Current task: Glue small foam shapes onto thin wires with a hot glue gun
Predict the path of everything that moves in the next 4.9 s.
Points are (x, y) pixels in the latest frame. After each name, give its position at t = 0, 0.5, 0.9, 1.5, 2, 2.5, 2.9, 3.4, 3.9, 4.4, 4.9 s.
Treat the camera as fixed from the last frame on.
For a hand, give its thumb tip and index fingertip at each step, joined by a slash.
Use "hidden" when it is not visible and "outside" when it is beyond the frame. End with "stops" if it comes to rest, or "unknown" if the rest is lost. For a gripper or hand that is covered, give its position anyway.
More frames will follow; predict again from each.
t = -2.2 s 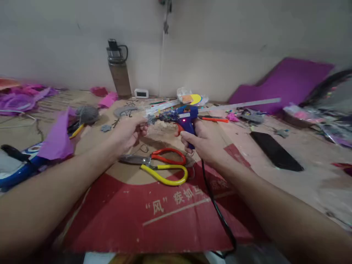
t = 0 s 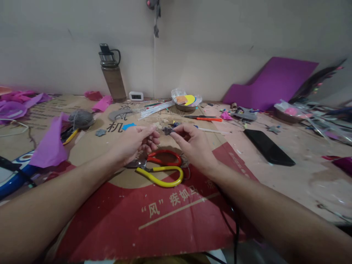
small gray foam star: (167, 131) (163, 135) (163, 137) (162, 133) (162, 137) (161, 134) (161, 136) (160, 133) (160, 134) (155, 127) (151, 126)
left hand: (157, 125)/(159, 137) (162, 133)/(160, 140) (164, 133)/(162, 140) (166, 135)/(161, 139) (168, 141)/(161, 144) (166, 138)/(156, 138) (168, 140)/(157, 140) (165, 137)/(156, 137) (164, 140)/(157, 137) (161, 129)/(151, 133) (159, 130)/(151, 130)
right hand: (171, 133)/(173, 137) (173, 129)/(169, 128) (167, 134)/(173, 141) (166, 137)/(165, 137) (166, 139)/(165, 142) (171, 133)/(168, 139) (169, 139)/(167, 143) (166, 137)/(166, 139) (163, 141)/(167, 143) (170, 131)/(165, 140) (169, 143)/(163, 141)

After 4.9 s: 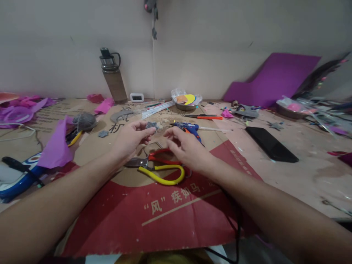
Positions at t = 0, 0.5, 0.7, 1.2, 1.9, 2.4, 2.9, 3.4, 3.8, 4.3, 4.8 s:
scissors with yellow and red handles: (150, 165) (151, 163) (155, 144) (170, 131) stops
small gray foam star: (152, 126) (129, 111) (124, 110) (135, 112) (133, 112) (133, 112) (134, 115) (135, 116) (134, 114) stops
left hand: (159, 130)/(152, 130) (132, 113)/(131, 115) (128, 112)/(125, 113) (138, 114)/(137, 116) (135, 116)/(132, 118) (135, 117)/(131, 118) (135, 119)/(129, 119) (135, 120)/(132, 119) (135, 118)/(132, 118) (139, 117)/(134, 118) (140, 118)/(136, 119)
right hand: (170, 142)/(164, 140) (169, 170)/(154, 157) (171, 156)/(154, 138) (173, 141)/(168, 126) (178, 140)/(169, 125) (177, 138)/(171, 123) (176, 139)/(170, 124) (178, 140)/(169, 126) stops

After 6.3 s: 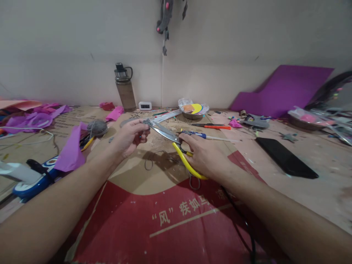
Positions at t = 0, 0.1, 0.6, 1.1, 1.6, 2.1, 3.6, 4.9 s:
left hand: (151, 128)/(146, 128) (151, 128)/(147, 128) (151, 128)/(146, 128) (151, 126)/(147, 127) (150, 124)/(148, 124) (153, 125)/(153, 125) (151, 129)/(154, 126) (154, 127)/(151, 129)

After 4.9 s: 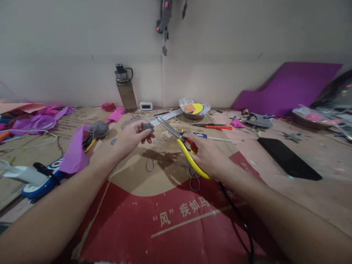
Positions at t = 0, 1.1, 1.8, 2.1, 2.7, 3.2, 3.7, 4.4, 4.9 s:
left hand: (154, 130)/(152, 131) (153, 132)/(152, 121) (153, 130)/(153, 122) (150, 131)/(146, 125) (153, 129)/(151, 127) (155, 131)/(154, 129) (155, 131)/(153, 130) stops

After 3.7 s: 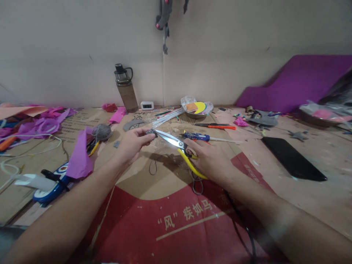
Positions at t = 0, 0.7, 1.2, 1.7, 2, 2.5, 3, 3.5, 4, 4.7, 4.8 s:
left hand: (158, 136)/(156, 134) (156, 135)/(154, 133) (155, 136)/(153, 135) (154, 136)/(154, 137) (155, 136)/(154, 137) (155, 135)/(153, 135) (151, 130)/(150, 126) (152, 129)/(147, 133) (155, 132)/(151, 134) stops
right hand: (189, 153)/(184, 144) (188, 153)/(182, 139) (187, 153)/(183, 143) (186, 154)/(182, 144) (186, 154)/(182, 145) (184, 156)/(180, 150) (187, 153)/(181, 142) (187, 154)/(182, 146) (186, 156)/(181, 147) stops

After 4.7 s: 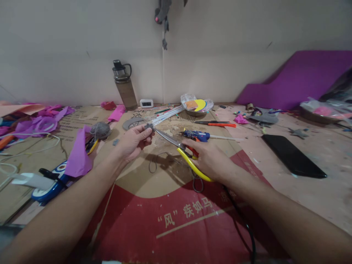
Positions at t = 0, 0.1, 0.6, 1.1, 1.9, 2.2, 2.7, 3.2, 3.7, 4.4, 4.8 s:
left hand: (153, 130)/(151, 132) (154, 129)/(150, 132) (154, 129)/(150, 131) (153, 129)/(149, 131) (154, 129)/(150, 131) (154, 129)/(150, 132) (155, 130)/(152, 129) (145, 134)/(152, 128) (152, 133)/(154, 122) (156, 133)/(153, 123) (156, 133)/(152, 123)
right hand: (185, 154)/(180, 148) (185, 154)/(180, 148) (184, 155)/(180, 149) (185, 152)/(180, 144) (185, 155)/(181, 149) (184, 155)/(181, 150) (186, 152)/(180, 141) (186, 155)/(178, 148) (187, 154)/(183, 145) (189, 150)/(186, 143) (191, 150)/(185, 143)

